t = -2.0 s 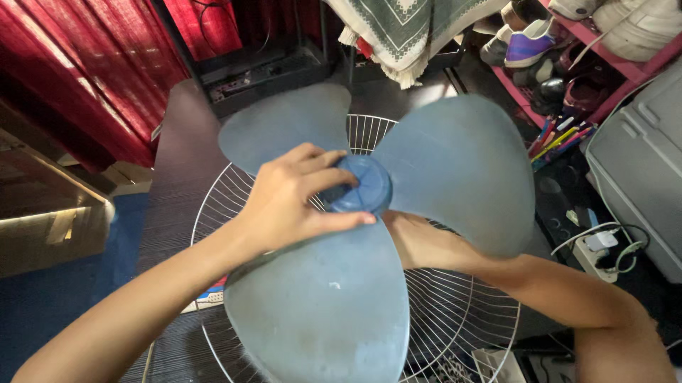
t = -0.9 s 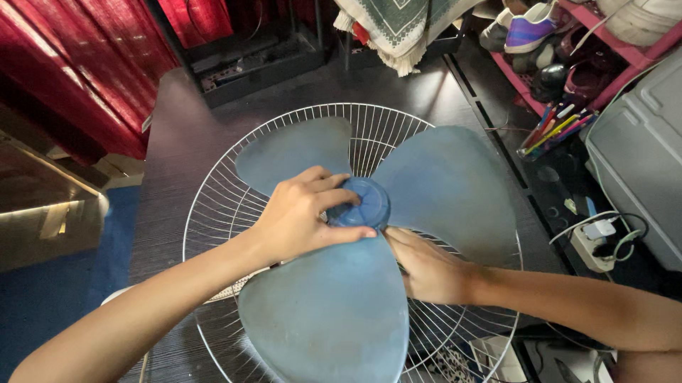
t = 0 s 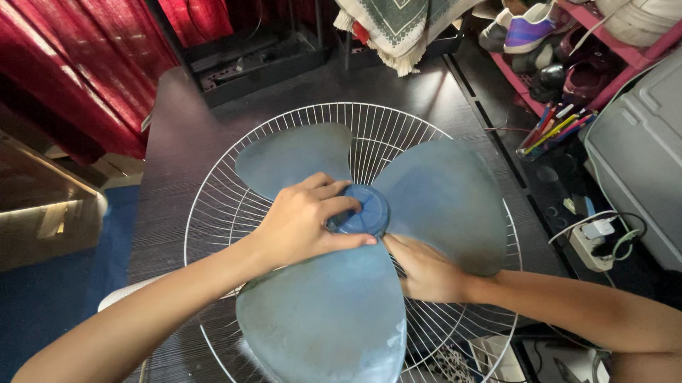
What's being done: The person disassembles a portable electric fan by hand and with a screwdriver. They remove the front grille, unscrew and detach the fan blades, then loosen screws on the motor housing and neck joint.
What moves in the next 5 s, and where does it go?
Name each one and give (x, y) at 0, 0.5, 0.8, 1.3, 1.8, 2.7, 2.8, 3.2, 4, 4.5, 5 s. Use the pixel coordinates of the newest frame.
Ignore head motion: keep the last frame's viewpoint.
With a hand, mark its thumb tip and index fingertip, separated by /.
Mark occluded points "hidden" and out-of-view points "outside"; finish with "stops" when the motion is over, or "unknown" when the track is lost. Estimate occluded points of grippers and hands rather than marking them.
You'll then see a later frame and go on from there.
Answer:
blue three-blade fan propeller: (358, 213) (361, 214) (357, 226) (357, 219) (354, 221) (343, 229) stops
blue blade cap: hidden hidden hidden (478, 182) (508, 92) (349, 222) (349, 223) (352, 221) stops
left hand: (368, 245)/(353, 206) (366, 247)/(354, 205) (363, 257)/(355, 214) (362, 252)/(353, 205) (362, 255)/(351, 208) (350, 249)/(347, 194) (349, 249)/(346, 187) (346, 255)/(347, 191) stops
right hand: (378, 283)/(365, 235) (403, 316)/(382, 264) (435, 307)/(413, 271) (482, 191)/(471, 182) (500, 109)/(522, 88) (355, 238)/(343, 219) (354, 240)/(341, 222) (353, 242)/(342, 212) (353, 238)/(345, 215) (355, 234)/(347, 213) (356, 236)/(345, 231)

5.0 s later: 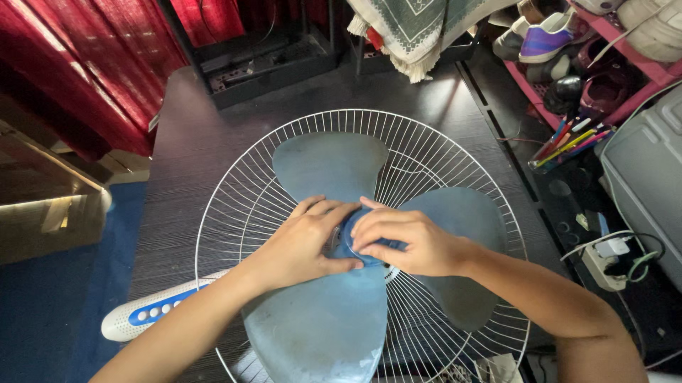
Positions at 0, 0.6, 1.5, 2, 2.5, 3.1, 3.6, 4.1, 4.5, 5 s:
right hand: (368, 252)/(358, 247) (373, 247)/(363, 236) (385, 236)/(367, 197) (385, 241)/(370, 194) (380, 250)/(365, 202) (383, 229)/(371, 184) (367, 254)/(361, 222) (363, 250)/(358, 215) (367, 253)/(362, 223) (374, 256)/(357, 228)

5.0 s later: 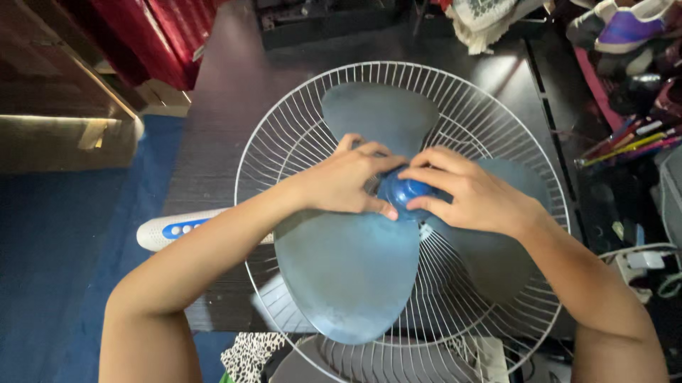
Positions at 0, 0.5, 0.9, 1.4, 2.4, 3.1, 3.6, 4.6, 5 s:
white fan body with rear wire grille: (423, 231) (423, 231) (423, 231) (423, 231) (377, 225) (379, 230) stops
left hand: (391, 223)/(403, 167) (391, 219)/(406, 160) (392, 215)/(404, 157) (377, 290)/(389, 174) (269, 169)/(249, 126) (413, 219)/(421, 131) (397, 226)/(428, 158) stops
right hand: (414, 211)/(403, 179) (406, 204)/(413, 174) (411, 202)/(410, 167) (491, 206)/(503, 164) (516, 161)/(529, 130) (408, 138)/(420, 138) (422, 203)/(402, 174) (407, 202)/(416, 170) (409, 191)/(427, 168)

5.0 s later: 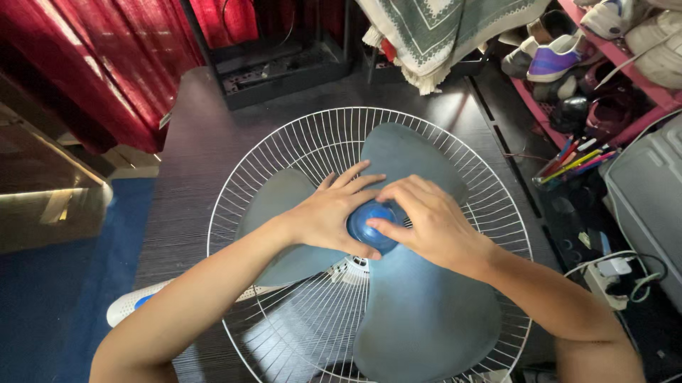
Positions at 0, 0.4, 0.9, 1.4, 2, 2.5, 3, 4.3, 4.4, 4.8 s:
blue three-blade fan propeller: (373, 233) (374, 232) (373, 231) (373, 230) (372, 231) (373, 231) (380, 221) (379, 210) (381, 211) (375, 210)
blue blade cap: (374, 221) (377, 221) (376, 220) (376, 220) (376, 220) (377, 222) (542, 144) hidden hidden hidden
left hand: (371, 264)/(387, 195) (372, 264)/(389, 194) (372, 264)/(388, 194) (372, 263)/(388, 193) (372, 263)/(387, 193) (371, 264)/(389, 194) (379, 255)/(380, 183) (376, 246)/(356, 212) (377, 246)/(354, 216) (374, 245)/(353, 219)
right hand: (375, 227)/(387, 204) (385, 221)/(387, 199) (382, 211)/(384, 198) (378, 222)/(389, 197) (379, 219)/(389, 195) (375, 245)/(374, 201) (535, 151)/(560, 138) (409, 212)/(381, 207) stops

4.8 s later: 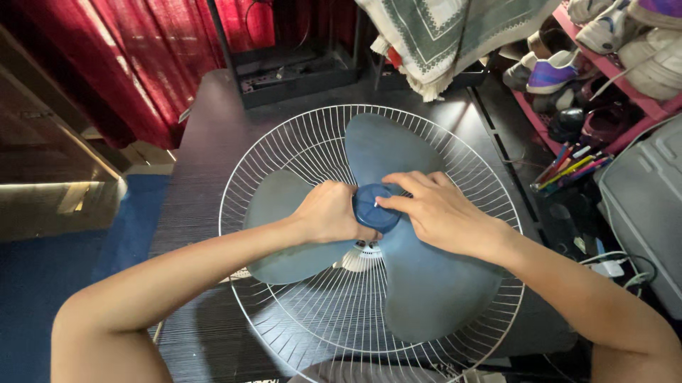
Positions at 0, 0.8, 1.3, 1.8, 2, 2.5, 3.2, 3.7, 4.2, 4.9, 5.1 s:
blue three-blade fan propeller: (376, 209) (378, 211) (376, 216) (378, 220) (377, 220) (376, 221) (379, 214) (266, 65) (198, 156) (228, 168) (228, 168)
left hand: (374, 238)/(355, 213) (370, 242)/(357, 206) (373, 204)/(361, 209) (373, 211)/(356, 219) (374, 210)/(350, 220) (374, 208)/(349, 216) (379, 206)/(357, 210) (256, 59)/(250, 56) (198, 151)/(194, 157) (265, 131)/(252, 117) (344, 252)/(352, 187)
right hand: (411, 209)/(380, 203) (402, 220)/(385, 208) (408, 231)/(381, 207) (395, 245)/(383, 213) (394, 227)/(401, 219) (385, 221)/(395, 236) (390, 211)/(397, 227) (494, 132)/(495, 101) (462, 219)/(463, 192) (370, 261)/(371, 218) (368, 264)/(373, 222)

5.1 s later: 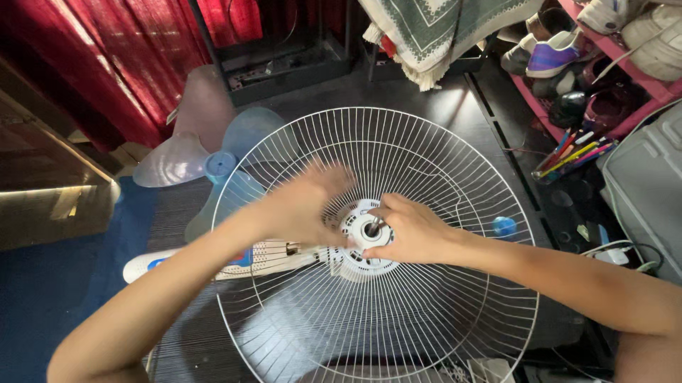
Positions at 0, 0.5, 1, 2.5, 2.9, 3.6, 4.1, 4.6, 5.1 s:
left hand: (344, 247)/(350, 181) (336, 289)/(362, 205) (334, 292)/(364, 205) (337, 295)/(367, 207) (337, 294)/(367, 207) (335, 292)/(366, 208) stops
right hand: (369, 259)/(373, 216) (394, 256)/(362, 219) (388, 219)/(372, 193) (398, 224)/(387, 153) (403, 231)/(386, 158) (392, 259)/(373, 182) (390, 260)/(373, 182) (384, 265)/(365, 205) (374, 257)/(366, 215)

